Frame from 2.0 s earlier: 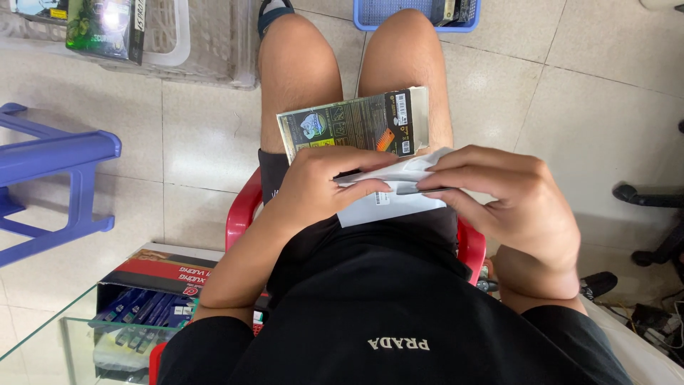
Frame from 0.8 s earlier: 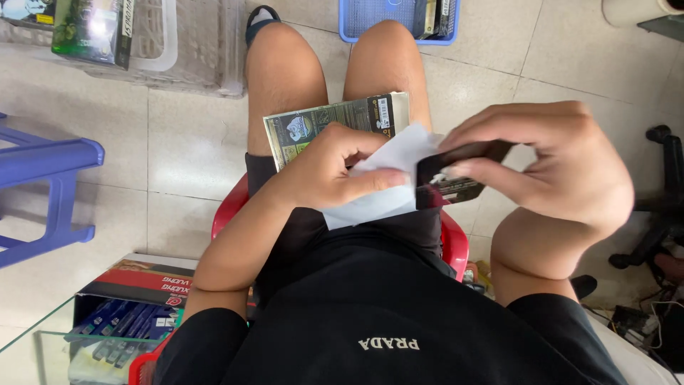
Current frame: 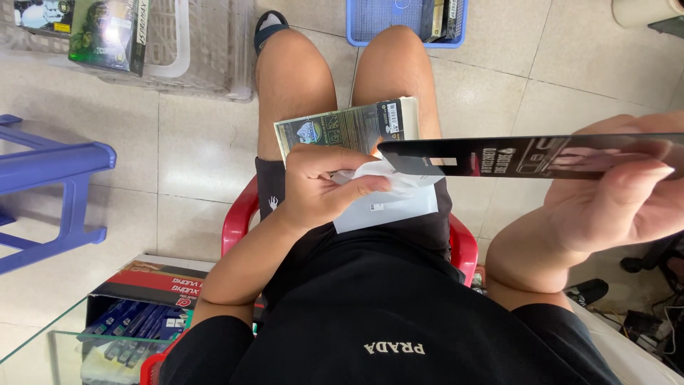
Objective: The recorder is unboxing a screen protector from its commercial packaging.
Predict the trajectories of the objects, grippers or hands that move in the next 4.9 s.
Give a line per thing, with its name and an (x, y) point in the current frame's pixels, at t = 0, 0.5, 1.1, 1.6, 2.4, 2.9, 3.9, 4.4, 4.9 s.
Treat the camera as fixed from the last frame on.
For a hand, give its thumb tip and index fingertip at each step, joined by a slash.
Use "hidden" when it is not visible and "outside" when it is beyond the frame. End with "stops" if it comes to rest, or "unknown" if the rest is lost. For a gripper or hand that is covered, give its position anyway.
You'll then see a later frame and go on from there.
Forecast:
holographic screen protector box: (346, 128) (346, 128) (346, 128) (346, 128) (357, 126) (400, 124) (414, 156) (371, 124) (367, 138)
white sleeve with handwriting: (385, 178) (396, 182) (362, 151) (390, 118) (532, 109) (529, 200) (448, 163) hidden hidden
white sleeve with barcode sticker: (385, 211) (385, 211) (385, 211) (385, 211) (385, 211) (385, 211) (385, 211) (414, 186) (441, 182)
black screen protector: (534, 156) (527, 116) (392, 114) (433, 105) hidden hidden hidden hidden hidden
left hand: (385, 184)/(379, 164) (385, 170)/(384, 156) (350, 139)/(350, 127) (360, 144)/(352, 114) (400, 169)/(417, 104) (422, 170)/(432, 116) (420, 205)/(434, 109) (409, 166)/(426, 85) (411, 245)/(449, 178)
right hand: (666, 178)/(641, 160) (583, 105)/(604, 87) (400, 117)/(424, 65) (455, 96)/(482, 82) (583, 136)/(599, 111) (538, 234)/(595, 243) (470, 168)/(472, 142) (445, 194)/(454, 185) (446, 189)/(456, 179)

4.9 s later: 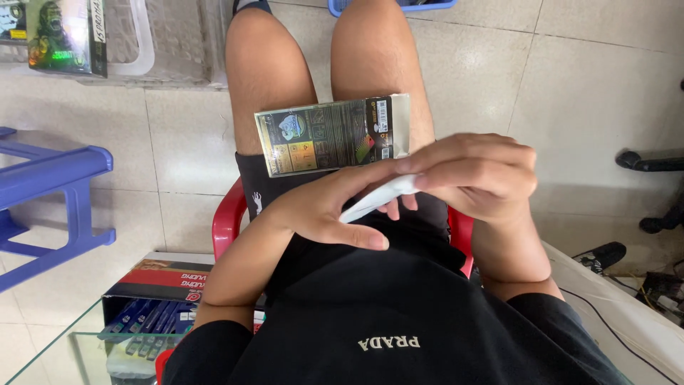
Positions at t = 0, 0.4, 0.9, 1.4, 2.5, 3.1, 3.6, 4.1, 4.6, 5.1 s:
white sleeve with barcode sticker: (379, 197) (360, 187) (373, 204) (419, 162) (347, 213) (341, 184) (313, 177) (311, 211) (315, 204) (339, 181)
black screen protector: hidden hidden hidden hidden hidden (550, 111) (356, 143) (330, 104) (366, 130) (419, 114)
left hand: (380, 250)/(420, 173) (368, 220)/(399, 168) (374, 231)/(401, 176) (368, 235)/(403, 189) (359, 228)/(425, 195) (352, 195)/(411, 181) (313, 159)/(382, 153) (283, 122)/(354, 111) (326, 136)/(397, 143) (358, 159)/(381, 147)
right hand: (412, 188)/(421, 178) (401, 161)/(408, 154) (411, 215)/(402, 187) (531, 83)/(523, 81) (404, 160)/(404, 154) (672, 20)/(622, 42) (392, 114)/(402, 66) (352, 243)/(309, 193) (373, 106)/(364, 14) (445, 89)/(449, 59)

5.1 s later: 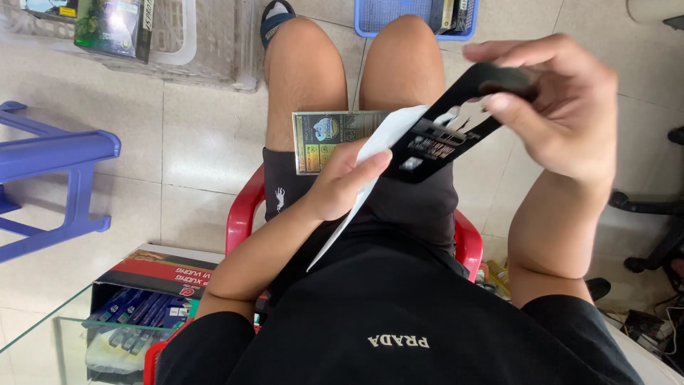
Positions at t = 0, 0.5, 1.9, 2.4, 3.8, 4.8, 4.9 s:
white sleeve with barcode sticker: (366, 180) (334, 164) (338, 173) (335, 181) (337, 177) (328, 139) (325, 138)
black screen protector: (454, 123) (534, 57) (492, 88) (507, 77) (256, 134) (332, 111) (329, 112)
left hand: (383, 162)/(404, 154) (337, 122)/(350, 131) (353, 143)/(352, 135) (346, 139)/(350, 121) (310, 137)/(310, 119) (317, 115)/(320, 105) (313, 115)/(317, 102)
right hand: (482, 103)/(489, 76) (647, 59)/(617, 53) (604, 95)/(594, 81) (601, 58)/(578, 71) (303, 159)/(250, 102) (345, 127)/(349, 61) (346, 136)/(345, 75)

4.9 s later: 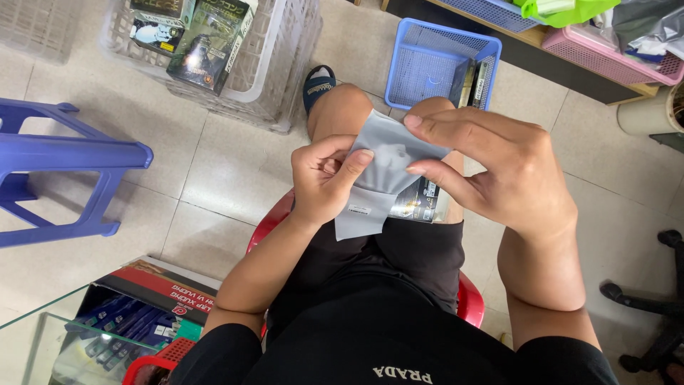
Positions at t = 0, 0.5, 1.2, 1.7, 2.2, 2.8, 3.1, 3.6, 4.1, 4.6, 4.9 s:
holographic screen protector box: (419, 201) (419, 201) (407, 180) (437, 185) (448, 181) (456, 199) (454, 198) (437, 197) (437, 200) (425, 207) (424, 204)
white sleeve with barcode sticker: (379, 174) (417, 157) (547, 187) (508, 225) (526, 262) (484, 218) hidden hidden hidden hidden hidden
black screen protector: (387, 155) (435, 134) hidden hidden hidden hidden hidden hidden hidden hidden hidden
left hand: (365, 155)/(369, 146) (381, 181)/(377, 178) (422, 174)/(426, 160) (429, 221)/(456, 162) (432, 223)/(458, 172) (450, 246)/(471, 167) (444, 240)/(463, 166) (437, 239)/(454, 182) (436, 252)/(447, 203) (436, 256)/(448, 213) (432, 249)/(446, 204)
right hand: (406, 174)/(418, 130) (471, 117)/(490, 89) (582, 193)/(601, 177) (548, 260)/(600, 263) (566, 285)/(639, 291) (468, 302)/(486, 239) (439, 278)/(461, 224) (469, 229)/(472, 207) (468, 253)/(482, 202) (441, 265)/(464, 212) (435, 262)/(458, 209)

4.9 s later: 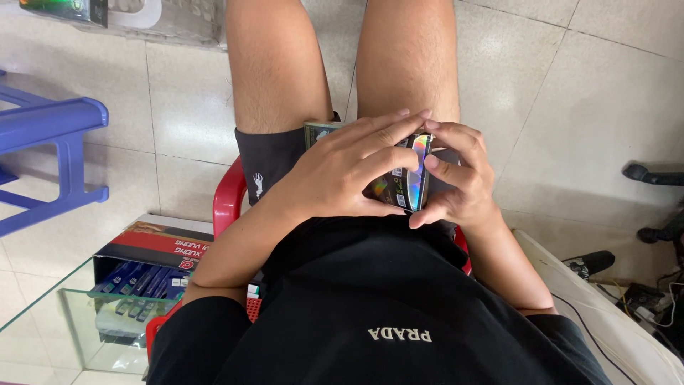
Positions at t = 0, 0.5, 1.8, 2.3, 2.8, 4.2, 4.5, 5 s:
holographic screen protector box: (374, 168) (373, 162) (397, 21) outside outside outside outside outside
left hand: (403, 209)/(411, 156) (404, 203)/(398, 134) outside unknown
right hand: (407, 226)/(430, 157) (408, 220)/(402, 150) (477, 56)/(471, 38) outside outside outside outside outside

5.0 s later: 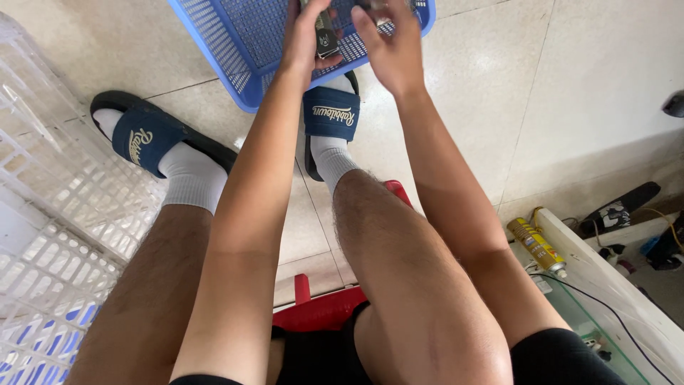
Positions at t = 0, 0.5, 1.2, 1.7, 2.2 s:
holographic screen protector box: (324, 30) (321, 30) (367, 28) (371, 14) hidden
dark and gold product boxes: (378, 13) (385, 16) (393, 19) (399, 18) (405, 16)
left hand: outside (325, 1)/outside outside outside unknown

